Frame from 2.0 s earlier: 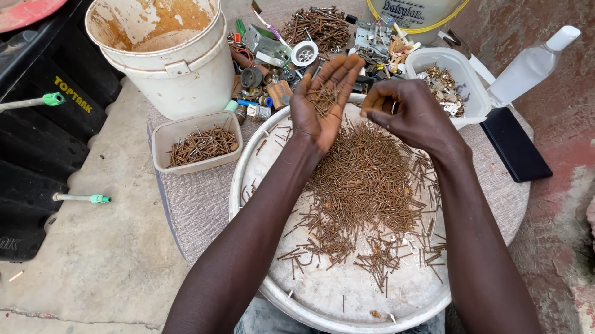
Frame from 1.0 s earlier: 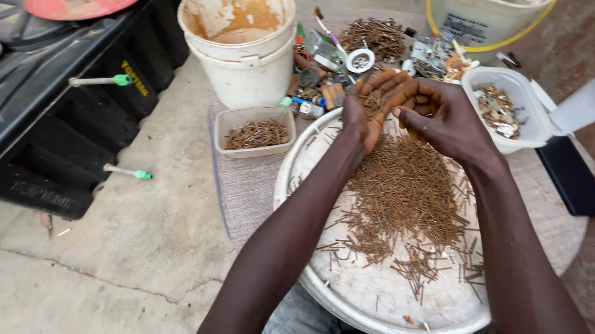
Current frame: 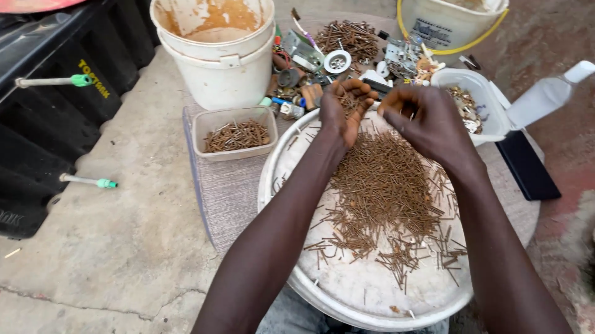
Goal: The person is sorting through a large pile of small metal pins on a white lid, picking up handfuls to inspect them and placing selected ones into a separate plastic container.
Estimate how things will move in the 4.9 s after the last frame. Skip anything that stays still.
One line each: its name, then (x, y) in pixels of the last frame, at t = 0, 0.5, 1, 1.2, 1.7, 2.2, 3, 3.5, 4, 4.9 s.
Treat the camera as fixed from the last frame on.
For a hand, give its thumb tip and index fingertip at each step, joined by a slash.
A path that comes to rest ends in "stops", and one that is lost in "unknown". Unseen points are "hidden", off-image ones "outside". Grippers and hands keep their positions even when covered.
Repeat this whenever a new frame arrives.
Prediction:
handful of rusty pins: (349, 102) (321, 136) (314, 196) (314, 202) (315, 200) (314, 200) (324, 200) (316, 200) (317, 194) (320, 195)
left hand: (333, 82)/(359, 82) (304, 114)/(325, 114) (303, 175)/(326, 164) (303, 176)/(326, 164) (306, 179)/(331, 166) (303, 175)/(329, 162) (315, 176)/(339, 163) (308, 175)/(335, 158) (303, 173)/(328, 154) (304, 172)/(332, 156)
right hand: (379, 114)/(374, 113) (347, 178)/(342, 159) (362, 211)/(349, 179) (362, 205)/(354, 186) (370, 207)/(357, 180) (369, 189)/(363, 181) (347, 179)/(335, 164) (331, 212)/(320, 192) (336, 196)/(332, 180) (358, 158)/(354, 162)

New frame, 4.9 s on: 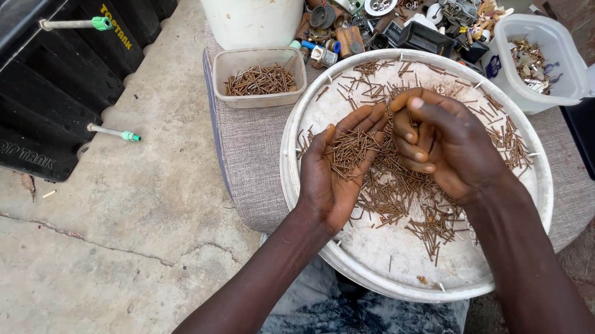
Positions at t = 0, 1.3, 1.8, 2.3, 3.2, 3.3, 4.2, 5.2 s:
handful of rusty pins: (351, 153) (354, 155) (353, 155) (350, 157) (338, 143) (341, 143) outside (376, 110)
left hand: (336, 124)/(369, 108) (341, 125)/(376, 110) (340, 125)/(374, 111) (335, 131)/(366, 117) (321, 118)/(351, 93) (318, 118)/(350, 89) outside (370, 78)/(399, 55)
right hand: (404, 109)/(398, 115) (417, 98)/(433, 128) (397, 114)/(393, 127) (354, 53)/(344, 55) (467, 171)/(444, 150) (475, 185)/(455, 164) (472, 194)/(452, 166) (479, 178)/(460, 158)

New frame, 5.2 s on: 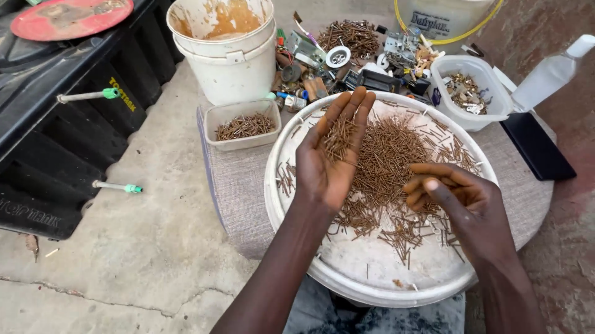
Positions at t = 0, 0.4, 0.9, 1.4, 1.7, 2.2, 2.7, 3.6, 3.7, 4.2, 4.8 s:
handful of rusty pins: (338, 139) (355, 149) (354, 158) (354, 162) (354, 165) (355, 169) stops
left hand: (329, 115)/(349, 96) (327, 128)/(350, 93) (327, 133)/(351, 97) (326, 137)/(353, 101) (326, 137)/(353, 102) (326, 140)/(356, 108) stops
right hand: (427, 184)/(412, 170) (367, 175)/(368, 160) (371, 185)/(364, 172) (370, 180)/(365, 159) (370, 190)/(362, 178) (367, 173)/(359, 161) (363, 179)/(362, 154) (362, 171)/(362, 167) (372, 165)/(373, 157) (405, 151)/(407, 165) (376, 170)/(362, 154)

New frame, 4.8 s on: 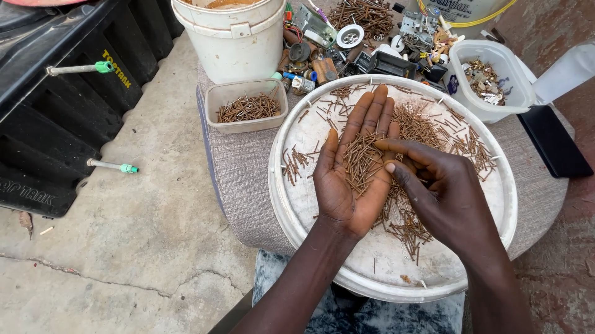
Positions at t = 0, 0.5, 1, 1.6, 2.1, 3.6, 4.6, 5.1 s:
handful of rusty pins: (362, 162) (363, 165) (362, 162) (363, 165) (362, 163) (357, 166) outside hidden
left hand: (335, 129)/(369, 94) (346, 131)/(376, 94) (342, 131)/(368, 96) (345, 130)/(375, 94) (341, 132)/(372, 96) (337, 132)/(366, 94) outside outside
right hand: (389, 164)/(373, 145) (378, 139)/(363, 131) (385, 161)/(375, 145) (390, 158)/(386, 159) (390, 156)/(391, 161) (382, 165)/(383, 154) (417, 186)/(399, 184) (315, 81)/(306, 80)

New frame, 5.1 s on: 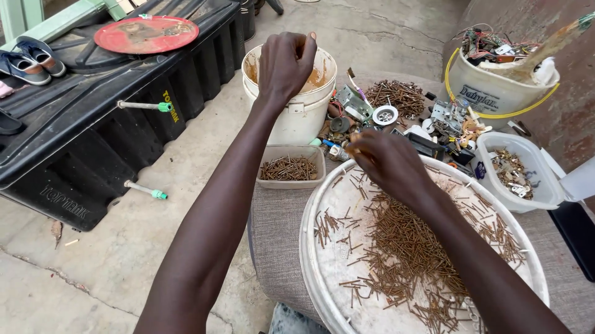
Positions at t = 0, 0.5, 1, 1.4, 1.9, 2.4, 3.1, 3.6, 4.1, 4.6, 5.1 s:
small handful of rusty pins: hidden hidden hidden hidden hidden hidden hidden hidden hidden (334, 207) (317, 203)
left hand: (312, 36)/(294, 64) (304, 28)/(283, 56) (308, 29)/(289, 57) (290, 22)/(295, 34) (294, 25)/(301, 34) (300, 25)/(310, 32) (323, 169)/(338, 145) (322, 187)/(341, 172) (322, 186)/(342, 171) (319, 180)/(348, 165) (308, 180)/(330, 158)
right hand: (354, 154)/(346, 152) (330, 140)/(329, 143) (340, 53)/(340, 69) (329, 70)/(331, 68) (339, 129)/(337, 110) (385, 164)/(376, 154) (364, 191)/(364, 178) (368, 194)/(364, 180) (367, 188)/(360, 178) (353, 202)/(339, 194) (368, 191)/(355, 183)

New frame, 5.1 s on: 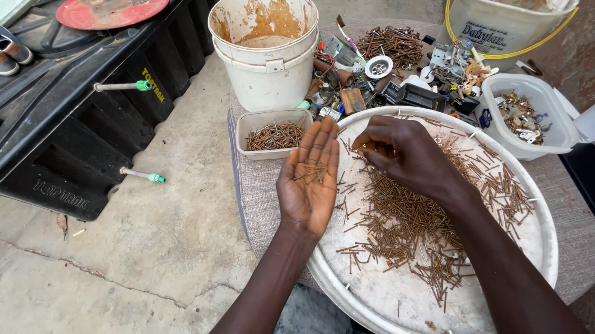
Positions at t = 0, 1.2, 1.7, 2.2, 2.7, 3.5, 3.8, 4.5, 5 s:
small handful of rusty pins: (311, 173) (289, 166) (332, 184) (330, 183) (341, 191) (343, 190) (351, 188) (348, 181) hidden
left hand: (298, 149)/(320, 122) (263, 145)/(282, 114) (320, 157)/(350, 140) (316, 157)/(346, 141) (329, 163)/(360, 147) (329, 162)/(361, 146) (332, 160)/(364, 143) (330, 157)/(361, 131) (328, 157)/(373, 139)
right hand: (364, 154)/(349, 147) (320, 216)/(303, 190) (433, 169)/(428, 152) (400, 227)/(393, 182) (408, 201)/(400, 182) (427, 184)/(423, 170) (362, 182)/(353, 165) (362, 176)/(349, 165) (334, 189)/(330, 184)

